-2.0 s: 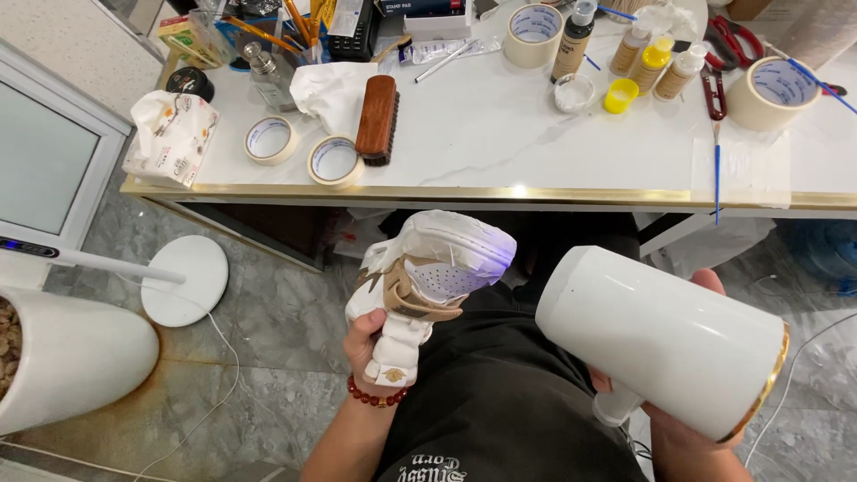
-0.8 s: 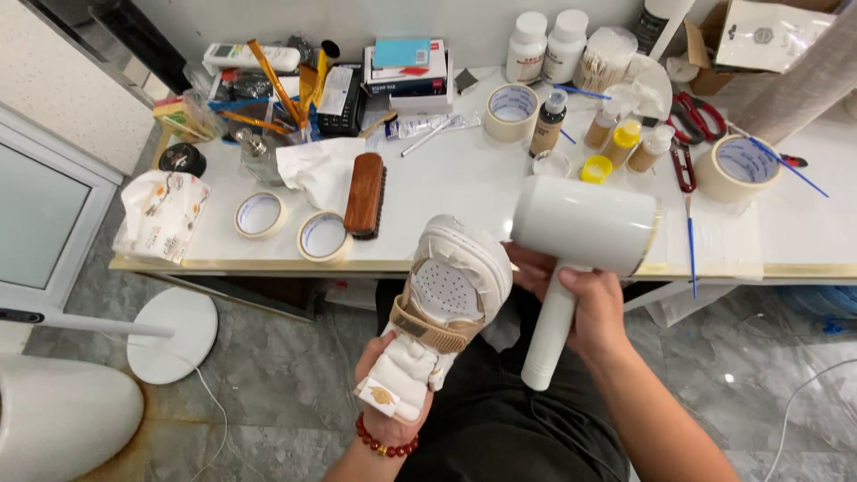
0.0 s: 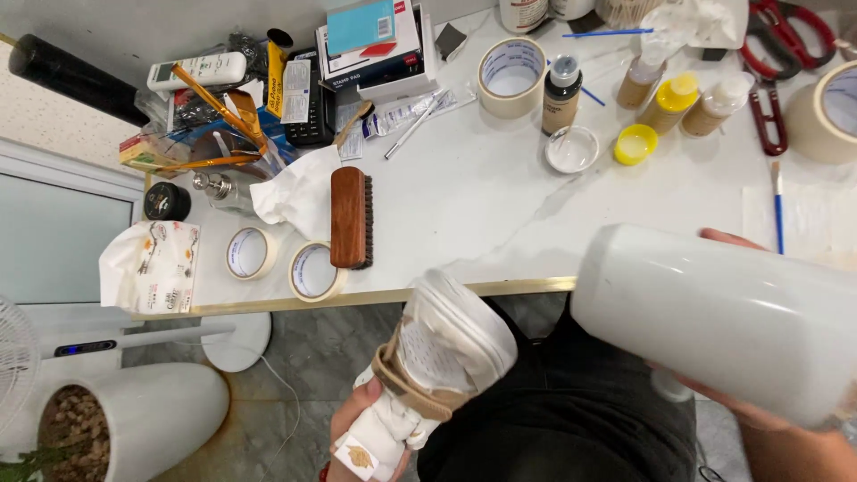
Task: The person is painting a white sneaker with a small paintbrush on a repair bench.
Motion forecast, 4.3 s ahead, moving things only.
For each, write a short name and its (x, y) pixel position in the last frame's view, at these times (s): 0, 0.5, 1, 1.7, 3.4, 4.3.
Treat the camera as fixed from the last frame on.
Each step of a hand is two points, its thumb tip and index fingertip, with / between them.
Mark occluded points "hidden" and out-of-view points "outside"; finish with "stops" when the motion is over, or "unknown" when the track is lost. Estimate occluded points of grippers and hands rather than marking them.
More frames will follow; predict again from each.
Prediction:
white and brown sneaker: (428, 368) (416, 363) (411, 379) (413, 386) hidden (409, 407)
white hair dryer with gold rim: (716, 324) (605, 296) (593, 375) (583, 436) (567, 453) (604, 461)
left hand: (374, 376)/(407, 349) (363, 392)/(402, 362) (364, 398)/(399, 374) (361, 405)/(404, 382) unknown
right hand: (645, 370)/(621, 323) (646, 361)/(580, 238) (629, 375)/(581, 275) (603, 434)/(583, 353) (578, 423)/(571, 398) (620, 423)/(600, 401)

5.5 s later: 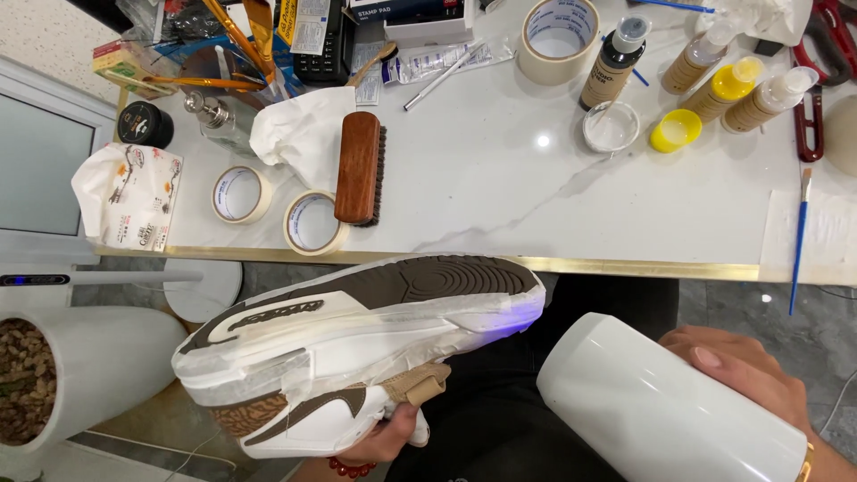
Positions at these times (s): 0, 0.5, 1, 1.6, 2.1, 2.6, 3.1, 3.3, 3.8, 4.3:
white and brown sneaker: (351, 351) hidden hidden (358, 312) (359, 292) (359, 297) (373, 290) (386, 275) (415, 254) (450, 249)
white hair dryer with gold rim: (667, 408) (645, 386) (630, 378) (636, 387) (653, 377) (649, 409) (626, 411) (632, 401) (674, 375) (709, 393)
right hand: (685, 383)/(675, 355) (652, 396)/(672, 324) (641, 382)/(670, 316) (641, 405)/(657, 340) (657, 396)/(684, 332) (657, 400)/(683, 349) (648, 406)/(668, 344) (650, 393)/(687, 330) (669, 397)/(720, 326) (693, 425)/(745, 358)

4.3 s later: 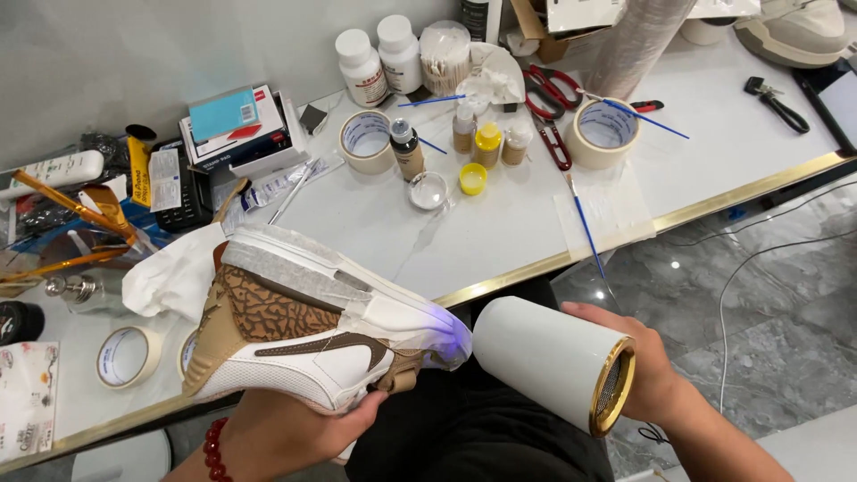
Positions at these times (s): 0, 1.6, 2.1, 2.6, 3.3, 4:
white and brown sneaker: (321, 324) hidden (310, 201) (273, 206) (285, 190) (285, 199)
white hair dryer with gold rim: (554, 361) (549, 270) (553, 290) (538, 329) (547, 321) (542, 331)
right hand: (558, 392)/(560, 324) (565, 267)/(557, 248) (598, 257)/(562, 248) (554, 322)/(553, 266) (558, 329)/(543, 287) (554, 327)/(551, 268)

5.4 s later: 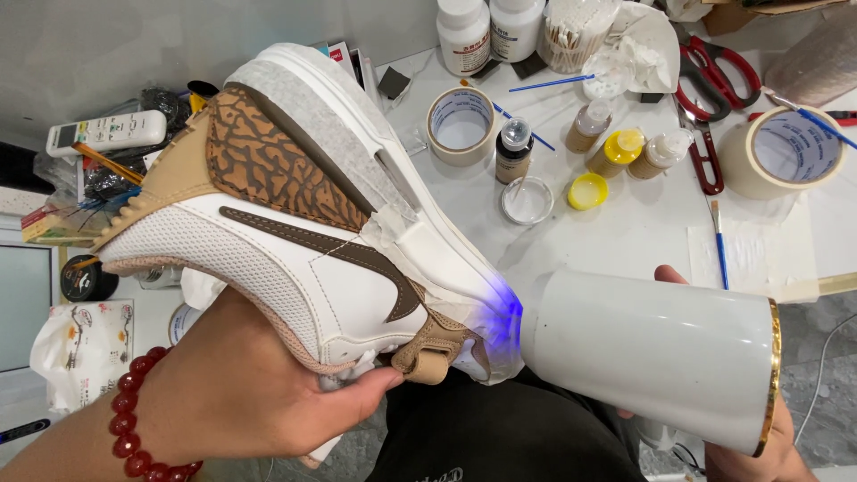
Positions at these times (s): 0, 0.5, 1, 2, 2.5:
white and brown sneaker: (321, 228) (310, 222) (309, 217) (299, 268) (243, 342)
white hair dryer with gold rim: (649, 359) (644, 378) (653, 389) (632, 330) (617, 373)
left hand: (388, 390)/(395, 333) (379, 383)/(376, 332) (372, 353)/(367, 306) (377, 381)/(364, 335) (310, 411)/(292, 369)
right hand: (702, 367)/(669, 281) (709, 359)/(684, 307) (697, 359)/(682, 326) (650, 391)/(645, 250) (634, 435)/(621, 291)

